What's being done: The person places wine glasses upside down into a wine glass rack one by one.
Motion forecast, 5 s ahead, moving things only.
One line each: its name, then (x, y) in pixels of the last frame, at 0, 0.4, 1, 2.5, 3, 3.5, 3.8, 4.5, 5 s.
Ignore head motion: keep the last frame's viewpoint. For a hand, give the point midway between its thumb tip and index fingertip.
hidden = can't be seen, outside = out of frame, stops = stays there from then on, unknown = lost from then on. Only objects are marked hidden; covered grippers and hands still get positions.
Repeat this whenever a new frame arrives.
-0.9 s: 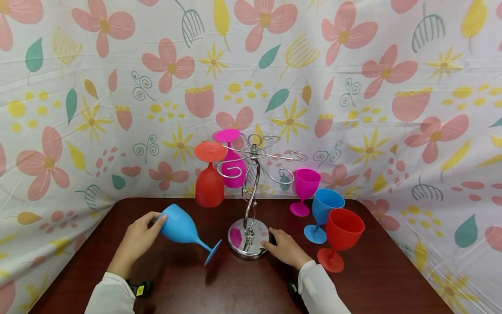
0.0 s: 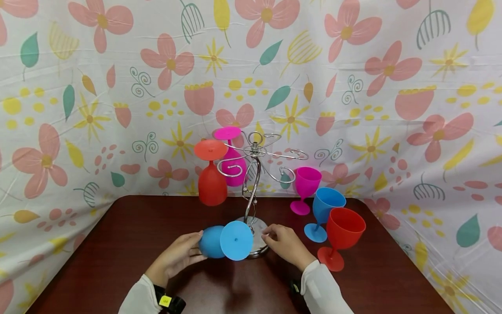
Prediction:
blue plastic wine glass: (220, 242) (232, 245) (237, 245) (250, 228) (246, 213) (244, 204) (237, 200) (232, 203) (232, 205)
left hand: (212, 234) (225, 240) (233, 242) (250, 220) unknown
right hand: (269, 236) (254, 239) (250, 236) (262, 212) (259, 195) (254, 185) (245, 176) (234, 180) (237, 186)

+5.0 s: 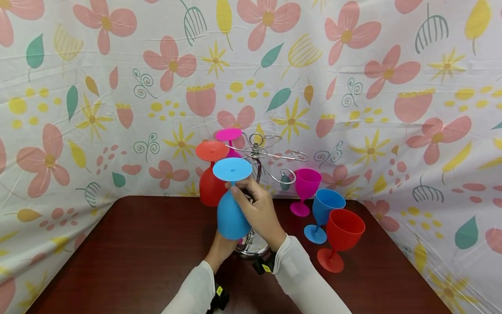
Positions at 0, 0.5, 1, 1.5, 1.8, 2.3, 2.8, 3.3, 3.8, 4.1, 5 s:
right hand: (238, 186) (241, 188) (241, 189) (241, 190) (241, 191) (245, 198) (267, 211) (323, 221) (346, 232) (346, 234) (350, 231)

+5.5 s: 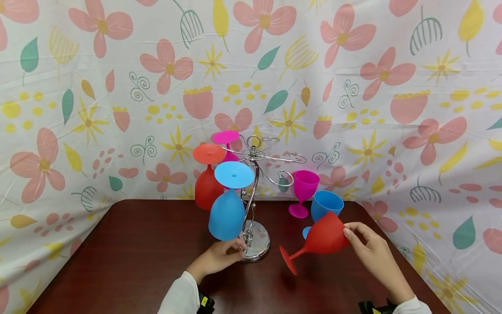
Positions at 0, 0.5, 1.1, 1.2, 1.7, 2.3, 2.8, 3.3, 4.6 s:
red plastic wine glass: (321, 239) (307, 239) (292, 245) (291, 245) (283, 244) (279, 240) (274, 239) (282, 225) (288, 201)
left hand: (253, 252) (267, 275) (286, 241) (285, 239) (282, 234) (281, 224) (284, 215) (298, 200) (297, 176)
right hand: (350, 228) (336, 234) (317, 246) (315, 246) (308, 246) (301, 237) (279, 236) unknown

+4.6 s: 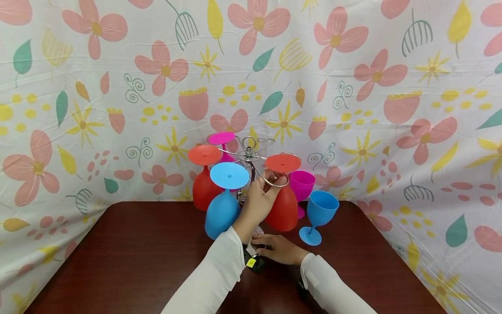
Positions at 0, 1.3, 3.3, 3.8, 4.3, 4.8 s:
red plastic wine glass: (283, 201) (272, 215) (228, 216) stops
chrome wine glass rack: (249, 192) (249, 192) (247, 200) (246, 201) (244, 199) (248, 202)
left hand: (292, 176) (285, 191) (250, 240) (247, 241) (242, 240) (238, 245)
right hand: (260, 246) (262, 244) (270, 235) unknown

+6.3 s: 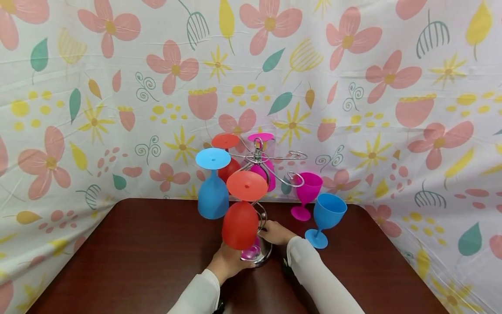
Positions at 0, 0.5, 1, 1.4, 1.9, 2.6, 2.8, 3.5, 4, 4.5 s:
left hand: (259, 249) (253, 246) (239, 244) (236, 243) (244, 245) (243, 244) (243, 244) (242, 245) (243, 248) (244, 250)
right hand: (262, 231) (266, 232) (268, 241) (268, 244) (264, 237) (265, 238) (266, 240) (265, 241) (284, 246) (329, 223)

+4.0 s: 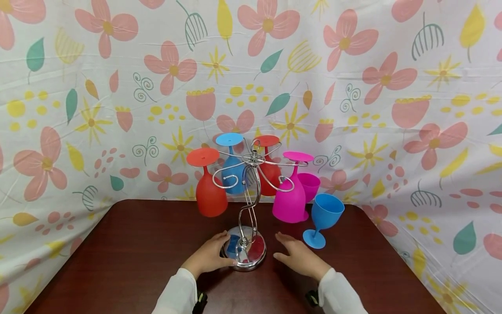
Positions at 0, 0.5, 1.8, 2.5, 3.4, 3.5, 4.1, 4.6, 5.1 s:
blue plastic wine glass: (325, 216) (325, 216) (323, 223) (308, 243) (269, 258) (267, 258) (261, 260) (250, 259) (244, 259)
left hand: (241, 249) (242, 251) (241, 252) (245, 248) (266, 254) (266, 255) (266, 251) (258, 243) (253, 237)
right hand: (282, 246) (326, 223) (338, 212) (330, 226) (289, 250) (287, 250) (280, 253) (274, 240) (260, 236)

